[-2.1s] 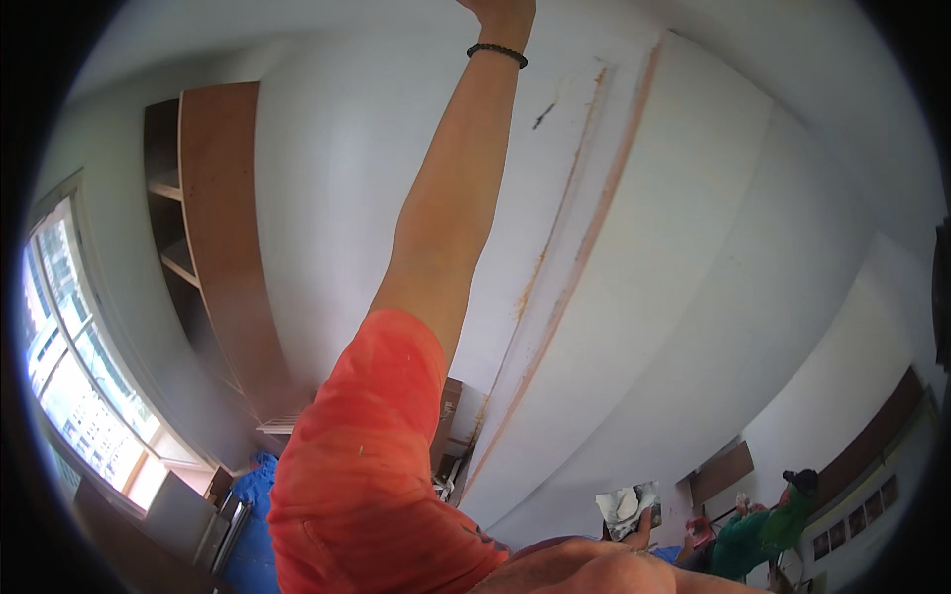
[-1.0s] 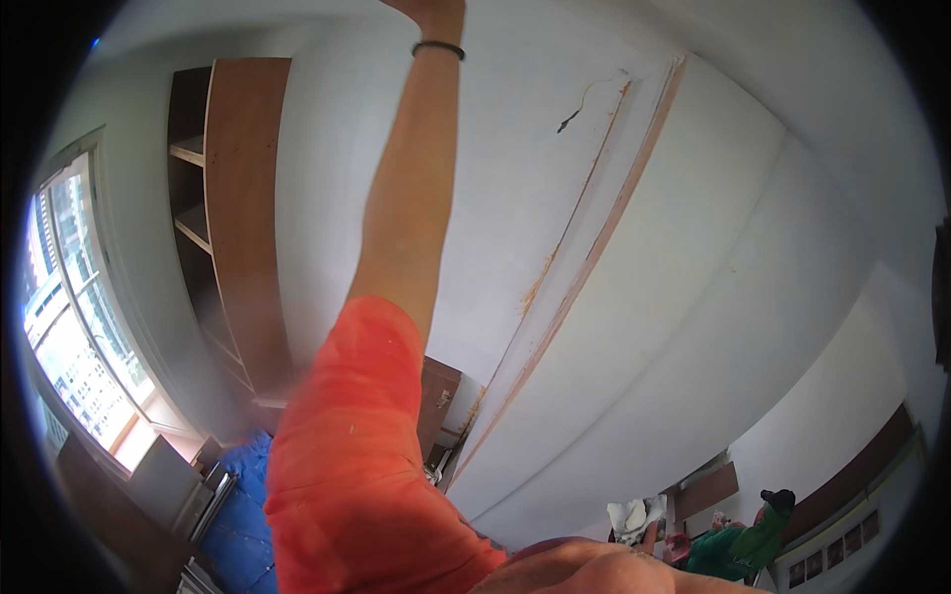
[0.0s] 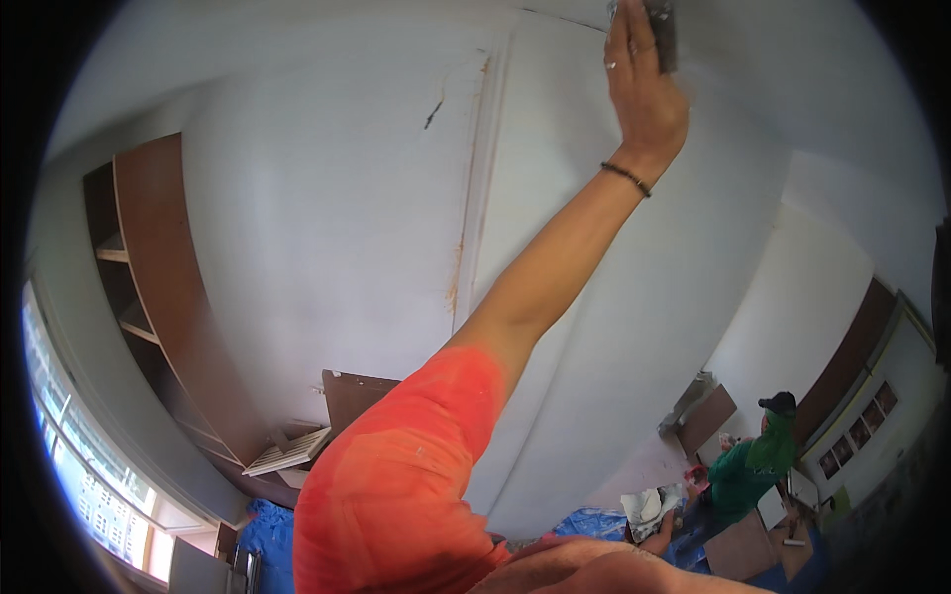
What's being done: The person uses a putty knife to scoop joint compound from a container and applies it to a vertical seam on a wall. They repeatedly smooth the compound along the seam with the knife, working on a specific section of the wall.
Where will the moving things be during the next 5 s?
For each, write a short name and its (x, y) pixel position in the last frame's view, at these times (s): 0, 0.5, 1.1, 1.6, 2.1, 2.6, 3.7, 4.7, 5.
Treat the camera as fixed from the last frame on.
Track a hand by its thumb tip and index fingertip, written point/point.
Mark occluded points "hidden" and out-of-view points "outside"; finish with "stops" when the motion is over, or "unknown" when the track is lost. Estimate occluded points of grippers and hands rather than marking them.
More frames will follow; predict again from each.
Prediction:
metal putty scraper blade: (658, 33) (653, 7) outside (252, 34) (441, 22) (697, 115) (534, 423) (587, 468) (575, 464)
metal plate with joint compound: (651, 511) (650, 505) (649, 498) (645, 473) (639, 488) (651, 496) (577, 470) (626, 462) (646, 460)
right hand: (671, 509)/(661, 496) (653, 464)/(643, 451) (673, 503)/(664, 488) (664, 470)/(650, 457) (662, 488)/(651, 476) (674, 496)/(665, 484) (596, 451)/(571, 459) (645, 456)/(628, 455) (677, 452)/(666, 447)

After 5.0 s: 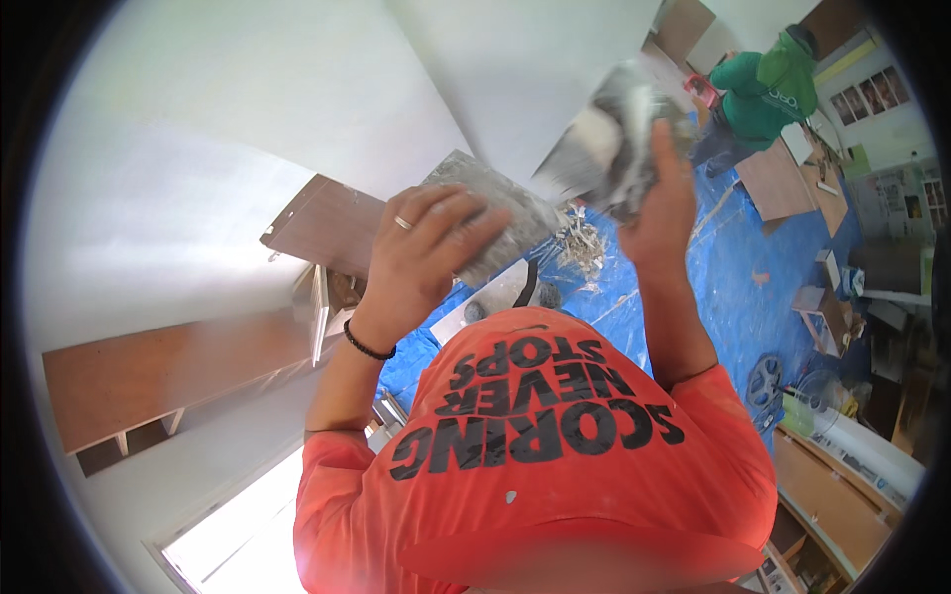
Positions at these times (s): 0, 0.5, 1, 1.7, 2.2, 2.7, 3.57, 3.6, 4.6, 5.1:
metal putty scraper blade: (490, 215) (179, 269) hidden hidden hidden hidden hidden hidden hidden hidden
metal plate with joint compound: (617, 144) (612, 150) (590, 106) (607, 123) (667, 159) (713, 200) (667, 165) (669, 169) (641, 133) (698, 186)
left hand: (466, 241)/(493, 201) (172, 317)/(157, 282) unknown
right hand: (666, 126)/(644, 112) (648, 133)/(624, 116) (628, 93)/(602, 78) (644, 113)/(618, 98) (711, 163)/(687, 139) (752, 209)/(732, 179) (709, 166)/(686, 142) (717, 175)/(693, 149) (681, 131)/(651, 108) (735, 190)/(711, 164)

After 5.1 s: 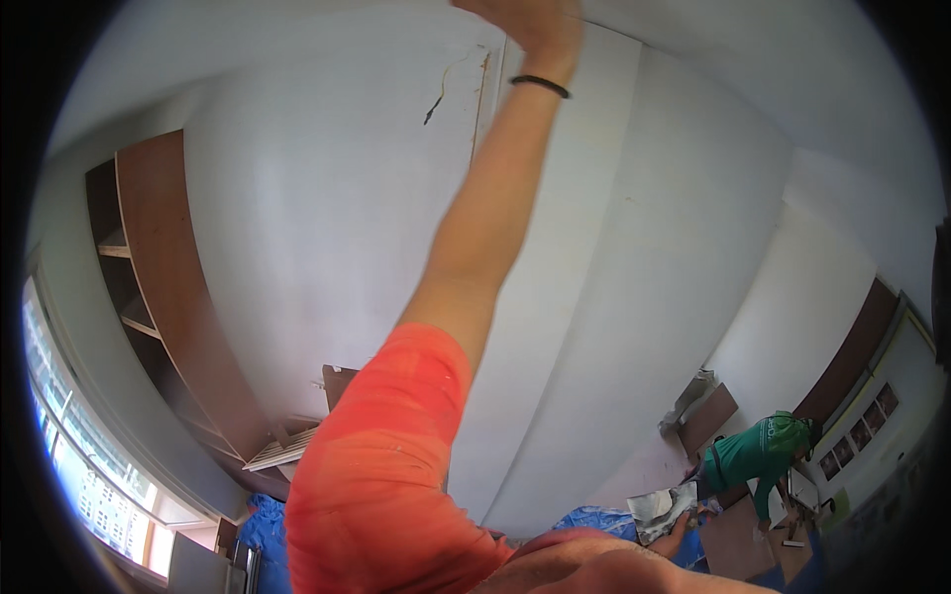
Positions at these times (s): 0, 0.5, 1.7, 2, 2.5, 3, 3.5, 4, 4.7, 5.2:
metal putty scraper blade: hidden outside (671, 16) hidden outside (758, 161) (548, 455) (421, 433) (450, 407) (461, 409)
metal plate with joint compound: (663, 511) (652, 485) (626, 466) (621, 459) (613, 450) (614, 456) (575, 449) (575, 442) (569, 422) (530, 426)
left hand: outside outside (645, 20)/outside unknown
right hand: (688, 511)/(676, 500) (678, 484)/(667, 470) (651, 462)/(635, 449) (611, 458)/(625, 437) (635, 449)/(617, 440) (639, 452)/(623, 441) (585, 447)/(566, 438) (601, 438)/(592, 423) (594, 435)/(601, 411) (574, 440)/(580, 418)

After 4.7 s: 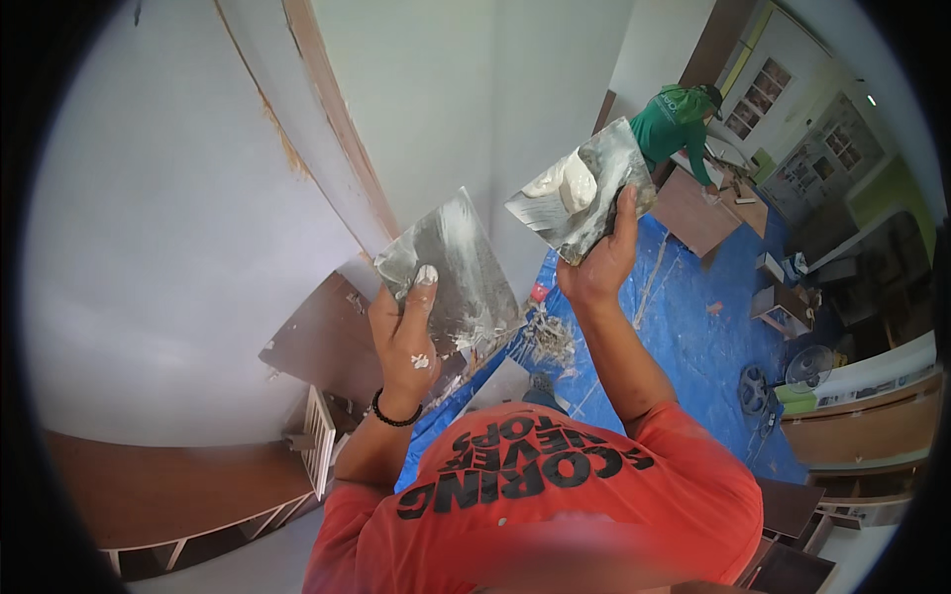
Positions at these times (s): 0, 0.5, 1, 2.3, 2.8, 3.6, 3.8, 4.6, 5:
metal putty scraper blade: (452, 275) (460, 266) (483, 290) (698, 258) (667, 27) hidden hidden hidden hidden
metal plate with joint compound: (584, 190) (558, 223) (566, 230) (757, 256) (774, 303) (785, 325) (783, 330) (783, 338) (776, 350)
left hand: (423, 279)/(428, 254) (441, 267)/(441, 249) (459, 275)/(465, 263) (671, 257)/(702, 249) (665, 39)/(655, 20) unknown
right hand: (629, 190)/(607, 159) (630, 209)/(601, 180) (603, 230)/(571, 211) (785, 263)/(775, 251) (799, 311)/(790, 301) (807, 335)/(799, 330) (806, 338)/(798, 334) (802, 350)/(795, 343) (795, 361)/(789, 352)

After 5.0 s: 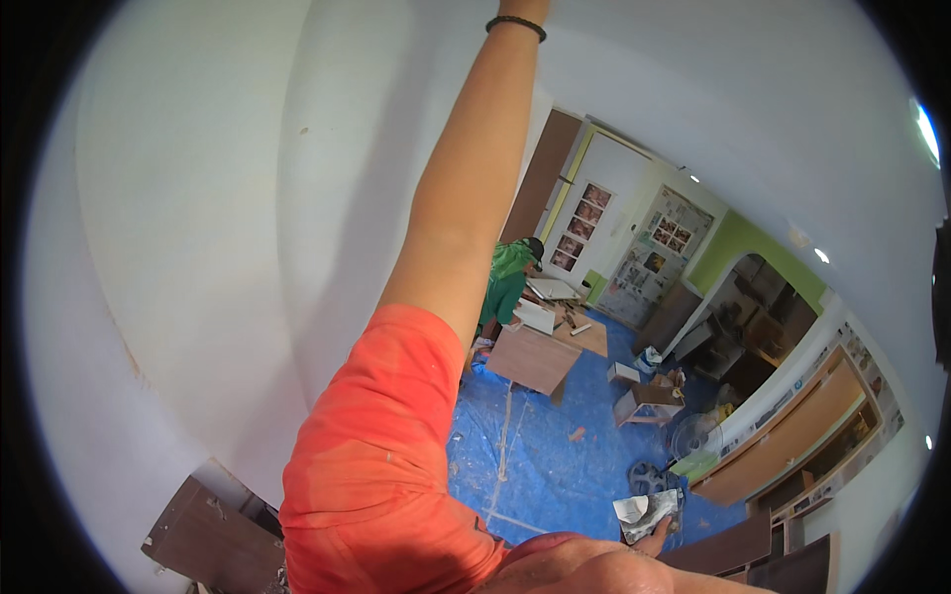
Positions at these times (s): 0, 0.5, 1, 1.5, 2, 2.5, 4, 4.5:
metal putty scraper blade: hidden (650, 51) (573, 472) (500, 452) (517, 420) (526, 462) hidden hidden
metal plate with joint compound: (646, 514) (646, 509) (588, 463) (599, 424) (545, 467) (587, 467) (644, 480) (645, 481)
left hand: outside (668, 99)/(643, 38) (545, 489)/(590, 483) (485, 440)/(491, 428) (500, 418)/(504, 408) (503, 472)/(537, 471) outside outside
right hand: (670, 518)/(661, 507) (671, 513)/(661, 502) (601, 462)/(587, 450) (635, 430)/(621, 406) (575, 449)/(551, 451) (613, 457)/(593, 450) (671, 481)/(664, 475) (671, 481)/(663, 474)

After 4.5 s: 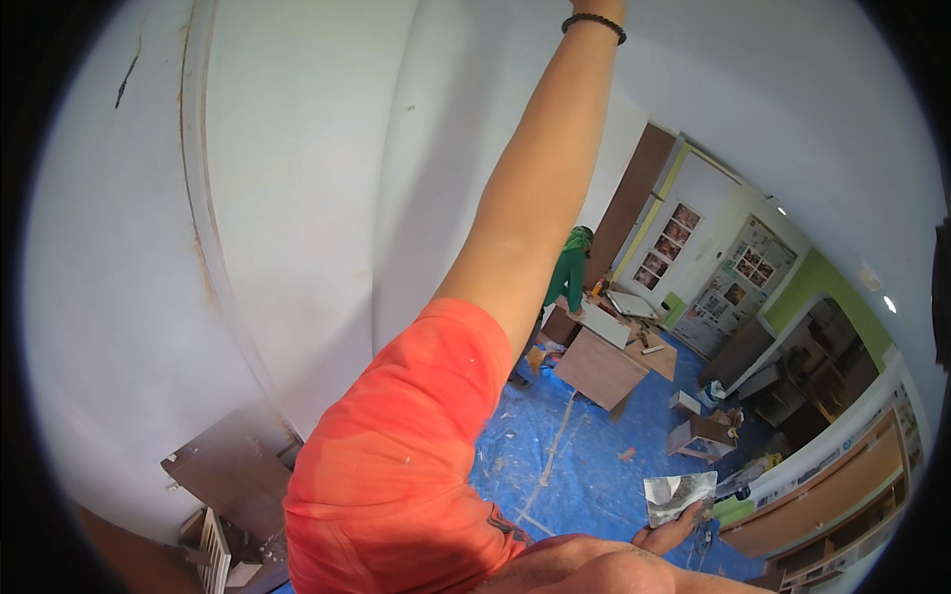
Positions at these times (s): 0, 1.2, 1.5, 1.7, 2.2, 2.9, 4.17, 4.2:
right hand: (704, 501)/(698, 495) (707, 502)/(698, 496) (709, 501)/(698, 495) (706, 501)/(696, 497) (702, 505)/(692, 501) (700, 502)/(691, 499) (699, 513)/(689, 510) (699, 515)/(689, 512)

